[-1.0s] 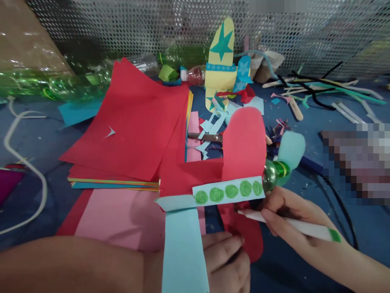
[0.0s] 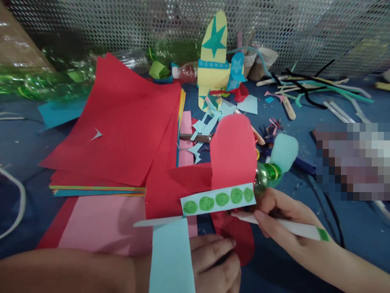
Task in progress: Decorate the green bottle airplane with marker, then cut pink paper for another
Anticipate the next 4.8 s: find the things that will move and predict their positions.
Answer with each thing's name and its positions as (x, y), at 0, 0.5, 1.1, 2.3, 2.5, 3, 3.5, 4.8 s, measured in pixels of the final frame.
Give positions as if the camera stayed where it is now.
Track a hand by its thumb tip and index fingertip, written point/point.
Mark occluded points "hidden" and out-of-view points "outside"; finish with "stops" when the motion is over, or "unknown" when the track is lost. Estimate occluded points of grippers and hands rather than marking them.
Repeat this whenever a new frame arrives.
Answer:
white marker with green end: (282, 225) (283, 225) (282, 225) (280, 237) (289, 230) (272, 237) (271, 236) (275, 236)
left hand: (236, 268)/(242, 268) (238, 263)/(239, 259) (239, 281)/(240, 271) (228, 272)/(233, 265) (230, 273)/(236, 264) (230, 272)/(237, 260) (229, 272)/(238, 261) (230, 277)/(239, 262)
right hand: (253, 208)/(266, 225) (256, 209)/(270, 227) (257, 208)/(272, 226) (253, 221)/(265, 234) (260, 211)/(276, 230) (247, 226)/(259, 233) (246, 227)/(259, 235) (248, 222)/(265, 236)

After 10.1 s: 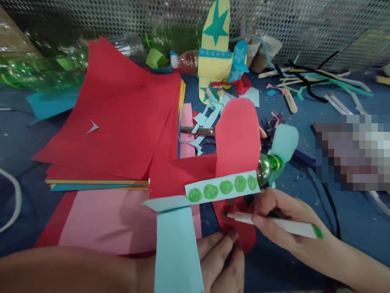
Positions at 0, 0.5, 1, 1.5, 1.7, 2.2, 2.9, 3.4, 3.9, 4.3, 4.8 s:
white marker with green end: (275, 224) (278, 222) (279, 225) (280, 224) (282, 224) (280, 224) (325, 211) (295, 210) (293, 210) stops
left hand: (230, 262)/(241, 250) (232, 267)/(241, 251) (231, 268)/(241, 251) (231, 266)/(240, 251) (231, 265)/(240, 251) (231, 263)/(240, 250) (230, 266)/(241, 252) (231, 273)/(239, 258) stops
right hand: (250, 215)/(263, 224) (252, 210)/(270, 226) (252, 211)/(268, 227) (253, 209)/(273, 227) (255, 210)/(273, 228) (253, 209)/(270, 226) (307, 182)/(305, 212) (265, 194)/(280, 209) (262, 194)/(282, 209) stops

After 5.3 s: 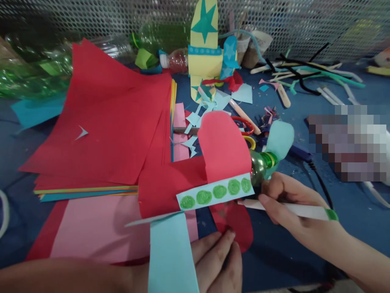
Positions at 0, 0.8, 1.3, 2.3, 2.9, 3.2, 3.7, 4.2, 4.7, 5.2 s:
white marker with green end: (288, 209) (291, 207) (292, 207) (291, 210) (291, 208) (289, 207) (282, 220) (279, 219) stops
right hand: (260, 194)/(280, 211) (262, 192)/(282, 210) (262, 192)/(282, 210) (260, 194)/(281, 212) (260, 191)/(281, 209) (260, 193)/(281, 209) (252, 210)/(265, 216) (250, 210)/(263, 218) stops

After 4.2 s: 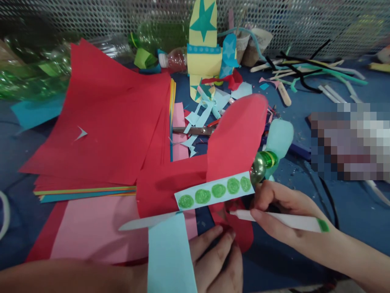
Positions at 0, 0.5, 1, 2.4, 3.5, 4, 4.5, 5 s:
left hand: (231, 270)/(238, 258) (231, 268)/(238, 254) (235, 270)/(238, 259) (232, 272)/(238, 256) (231, 266)/(238, 253) (236, 271)/(240, 260) (234, 269)/(238, 252) (232, 266)/(236, 250)
right hand: (249, 210)/(263, 218) (249, 210)/(260, 218) (248, 209)/(260, 218) (249, 210)/(264, 218) (250, 205)/(264, 214) (254, 200)/(269, 213) stops

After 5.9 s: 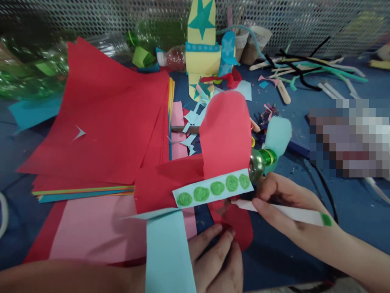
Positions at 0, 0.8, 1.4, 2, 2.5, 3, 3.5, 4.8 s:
white marker with green end: (282, 212) (285, 214) (285, 209) (288, 209) (279, 212) (282, 210) (285, 208) (290, 209)
left hand: (232, 267)/(238, 259) (234, 271)/(237, 253) (234, 269)/(238, 253) (234, 267)/(239, 255) (231, 266)/(237, 250) (230, 266)/(236, 253) (232, 265)/(240, 253) (229, 269)/(239, 255)
right hand: (251, 198)/(265, 209) (256, 201)/(269, 212) (258, 195)/(273, 210) (257, 193)/(273, 208) (249, 201)/(262, 210) (252, 198)/(267, 210) (260, 194)/(275, 210) (260, 193)/(278, 212)

